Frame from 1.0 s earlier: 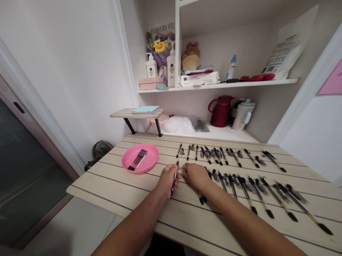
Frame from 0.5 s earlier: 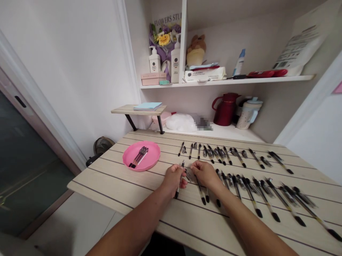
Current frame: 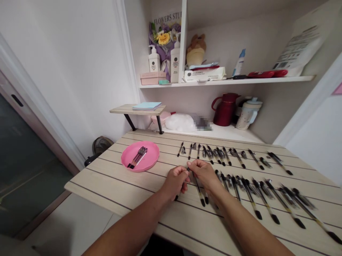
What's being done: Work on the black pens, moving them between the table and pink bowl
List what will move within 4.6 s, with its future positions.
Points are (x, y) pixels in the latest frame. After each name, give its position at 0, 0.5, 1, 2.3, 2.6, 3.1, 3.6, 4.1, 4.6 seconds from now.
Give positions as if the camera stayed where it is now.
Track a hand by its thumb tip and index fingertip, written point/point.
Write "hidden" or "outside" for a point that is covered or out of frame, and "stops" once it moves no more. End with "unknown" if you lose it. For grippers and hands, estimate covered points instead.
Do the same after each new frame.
black pen: (182, 183) (181, 185) (181, 185) (175, 189) (176, 188) (179, 187) stops
left hand: (188, 173)/(189, 175) (188, 172)/(190, 177) (188, 172)/(190, 178) (182, 175)/(182, 173) (181, 176)/(182, 177) (183, 176)/(181, 173) (181, 172)/(184, 169) (162, 157)/(165, 154) (138, 155)/(137, 157)
right hand: (188, 163)/(192, 170) (188, 164)/(190, 169) (190, 164)/(187, 168) (188, 170)/(191, 171) (188, 169)/(192, 171) (189, 177)/(192, 178) (193, 166)/(195, 173) (191, 180)/(194, 189) (196, 180)/(199, 190)

